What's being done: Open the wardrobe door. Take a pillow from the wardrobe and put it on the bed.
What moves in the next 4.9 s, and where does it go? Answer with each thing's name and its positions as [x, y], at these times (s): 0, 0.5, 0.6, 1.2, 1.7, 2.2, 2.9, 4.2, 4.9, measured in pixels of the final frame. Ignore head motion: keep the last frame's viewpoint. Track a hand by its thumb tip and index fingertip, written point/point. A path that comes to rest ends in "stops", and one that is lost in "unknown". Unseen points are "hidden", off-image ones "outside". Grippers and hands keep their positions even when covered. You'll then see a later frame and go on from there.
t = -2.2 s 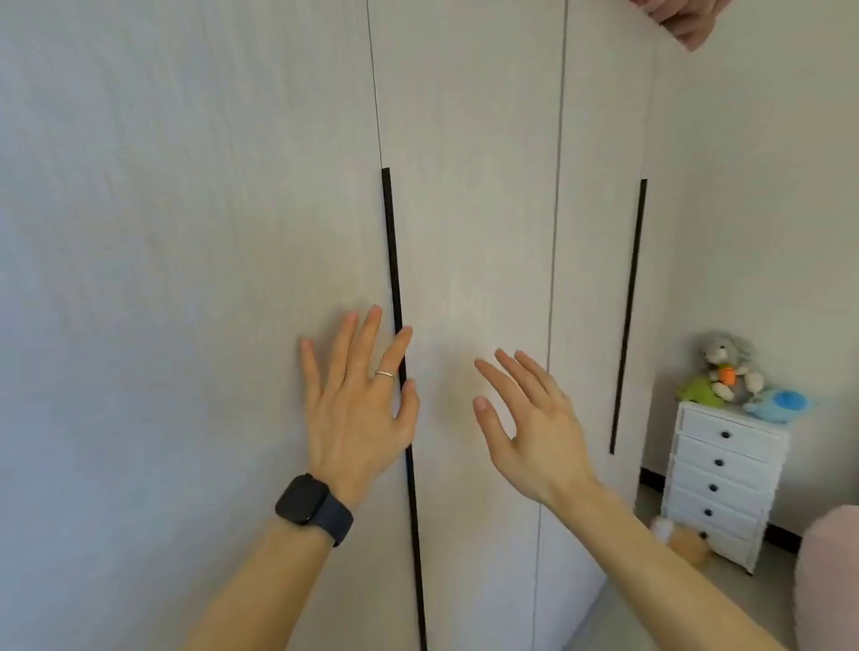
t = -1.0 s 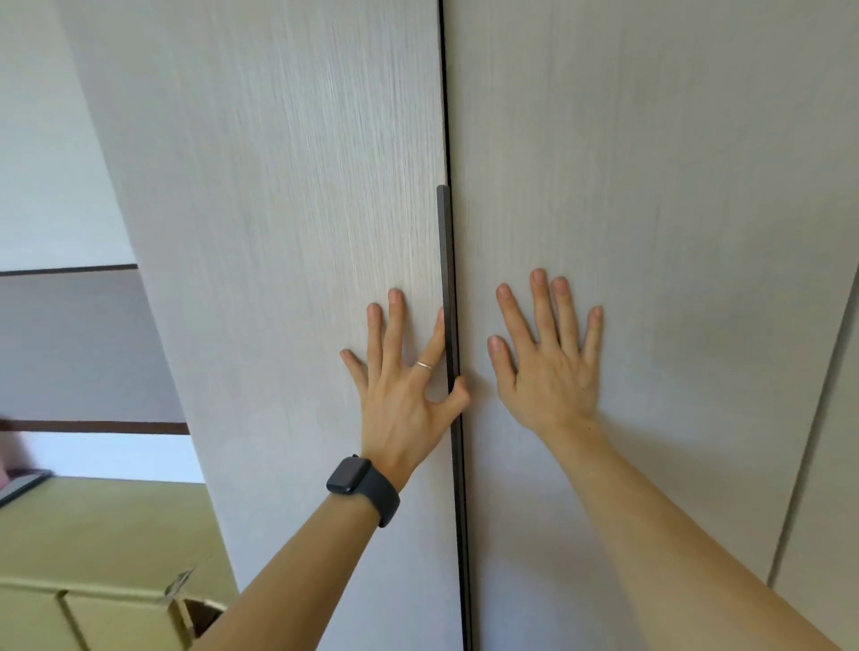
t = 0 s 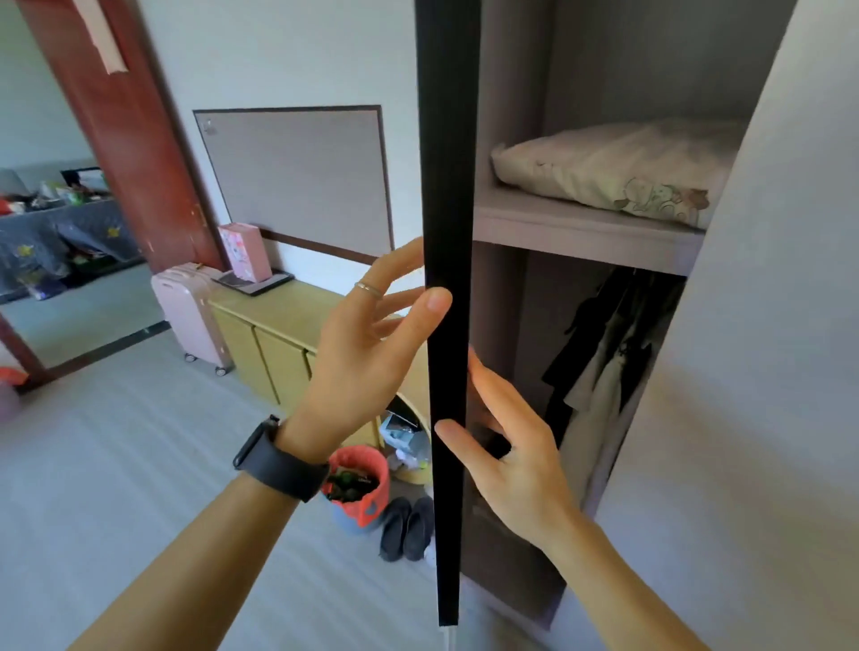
wardrobe door with long black handle: [447, 322] [346, 279] [336, 274] [307, 230] stops
plain wardrobe door without handle: [765, 403] [765, 403] [765, 403] [765, 403] [765, 403] [765, 403] outside hidden hidden
pale pink strawberry pillow: [644, 168] [644, 168] [644, 168] [644, 168] [644, 168] [644, 168] [644, 168] [644, 168] [717, 152]
left hand: [440, 288]/[433, 237] [193, 287]/[165, 250] [189, 289]/[151, 242] [235, 335]/[224, 284] [632, 253]/[619, 219] [707, 240]/[698, 233] [810, 347]/[793, 319] outside [682, 215]/[671, 171]
right hand: [448, 422]/[464, 352] [237, 405]/[261, 332] [221, 397]/[244, 323] [300, 413]/[300, 354] [724, 262]/[755, 200] [781, 243]/[831, 175] [749, 452]/outside outside outside

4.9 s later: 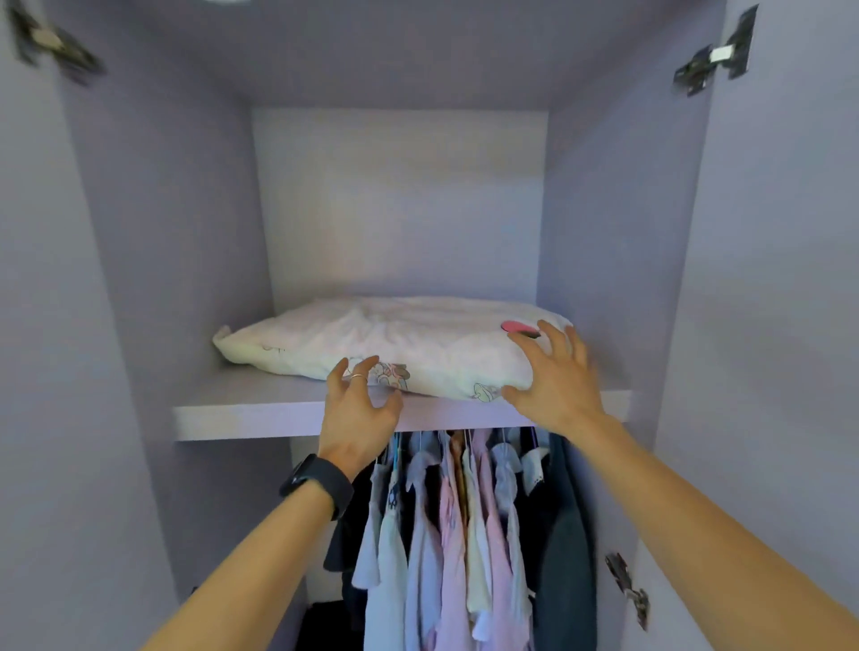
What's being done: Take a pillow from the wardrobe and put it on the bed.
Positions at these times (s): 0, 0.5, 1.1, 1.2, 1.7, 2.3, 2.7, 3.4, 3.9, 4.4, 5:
pale pink strawberry pillow: [403, 342] [416, 354] [394, 431] [386, 431] [378, 443] outside outside outside hidden hidden hidden
left hand: [395, 391]/[378, 354] [408, 356]/[352, 347] [313, 503]/[278, 436] [309, 506]/[275, 449] [258, 426]/[235, 413] outside outside unknown
right hand: [504, 393]/[511, 334] [452, 464]/[431, 415] [413, 422]/[429, 394] [427, 399]/[448, 369] [445, 373]/[455, 370] outside/[503, 645] outside outside unknown

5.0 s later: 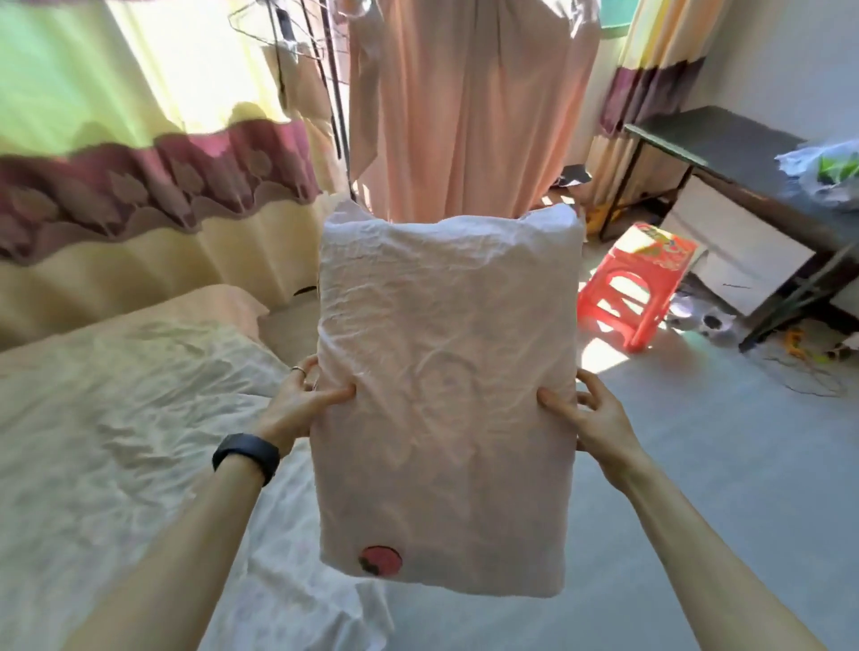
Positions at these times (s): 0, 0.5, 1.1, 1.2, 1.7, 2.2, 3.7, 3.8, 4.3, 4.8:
pale pink strawberry pillow: [446, 403] [341, 368] [261, 277] [243, 259] [150, 224] [55, 198] outside outside outside outside
left hand: [359, 385]/[333, 357] [258, 364]/[226, 360] [190, 259]/[162, 265] [172, 243]/[143, 251] [74, 209]/[45, 227] outside outside outside outside outside
right hand: [540, 391]/[554, 365] [392, 299]/[396, 284] [289, 213]/[296, 209] [267, 195]/[274, 194] [156, 159]/[161, 159] [49, 140]/[44, 141] outside outside outside outside

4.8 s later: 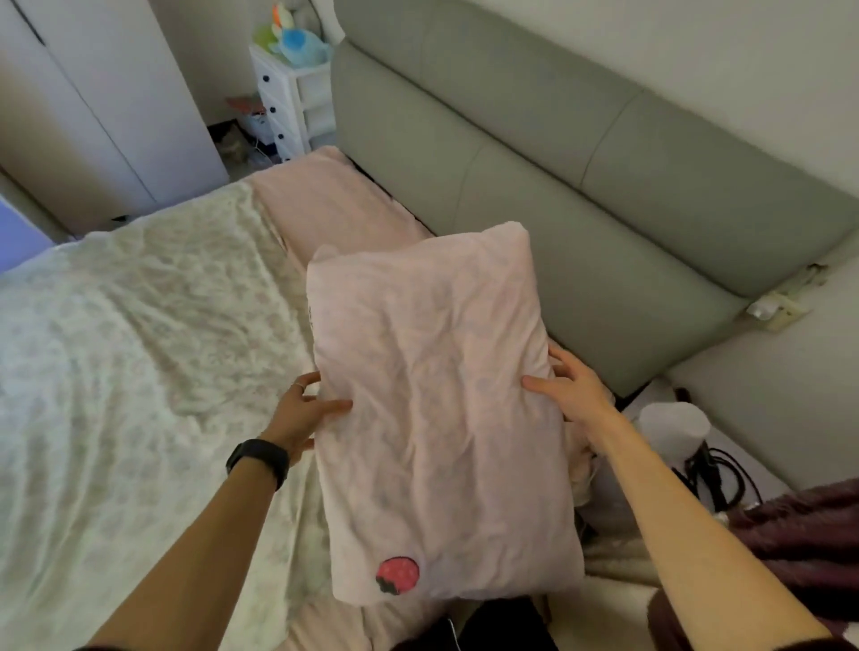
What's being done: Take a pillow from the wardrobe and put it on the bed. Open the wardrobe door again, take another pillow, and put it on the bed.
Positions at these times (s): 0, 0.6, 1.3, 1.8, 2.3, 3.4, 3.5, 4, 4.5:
pale pink strawberry pillow: [440, 416] [495, 358] [479, 335] [469, 333] [469, 333] [469, 333] hidden hidden hidden
left hand: [354, 404]/[330, 376] [437, 355]/[405, 354] [428, 334]/[406, 336] [485, 349]/[457, 338] [500, 371]/[470, 354] outside outside unknown
right hand: [520, 380]/[534, 347] [537, 307]/[536, 290] [496, 287]/[494, 278] [511, 320]/[518, 302] [511, 348]/[514, 329] outside outside unknown

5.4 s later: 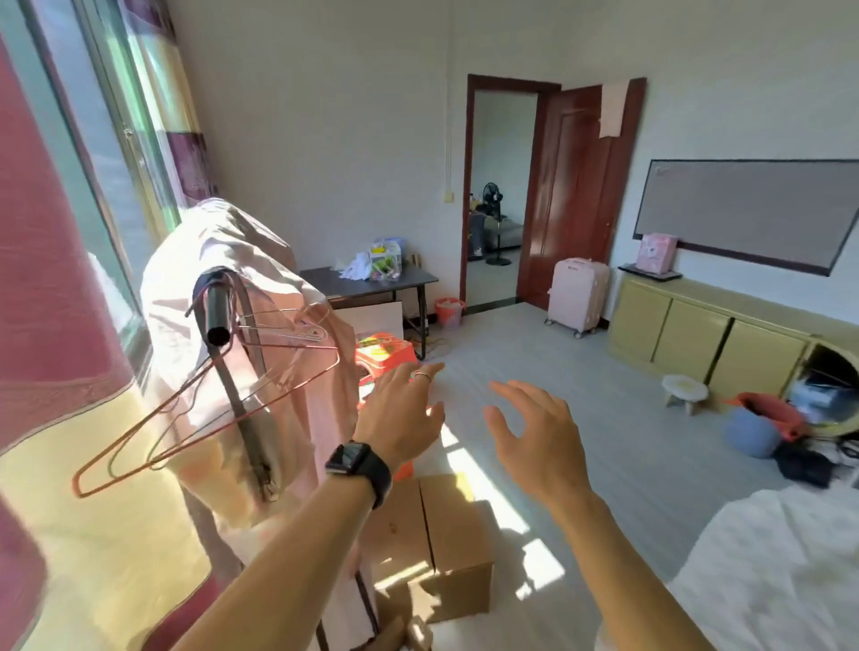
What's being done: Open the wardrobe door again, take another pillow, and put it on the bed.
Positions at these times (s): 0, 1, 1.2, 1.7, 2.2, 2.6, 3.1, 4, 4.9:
left hand: [440, 398]/[440, 356] [631, 357]/[641, 343] [654, 362]/[665, 349] [711, 326]/[718, 316] [772, 314]/[782, 307] [839, 328]/[856, 325] outside outside outside
right hand: [492, 407]/[493, 383] [682, 392]/[687, 388] [705, 391]/[710, 390] [770, 346]/[774, 346] [827, 324]/[832, 324] outside outside outside outside

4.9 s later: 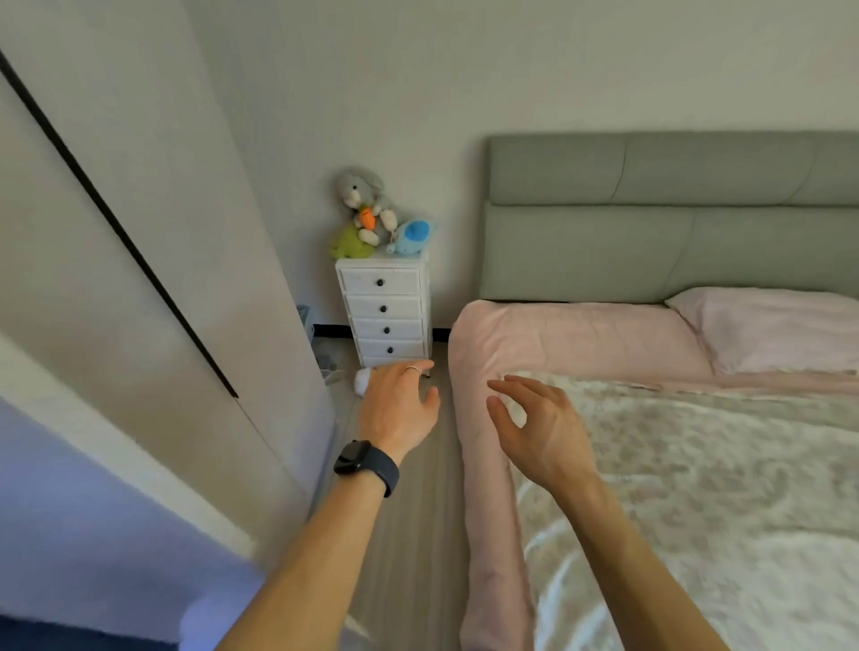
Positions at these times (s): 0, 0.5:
left hand: [431, 385]/[430, 362] [308, 253]/[298, 238]
right hand: [496, 402]/[492, 387] [373, 254]/[367, 247]

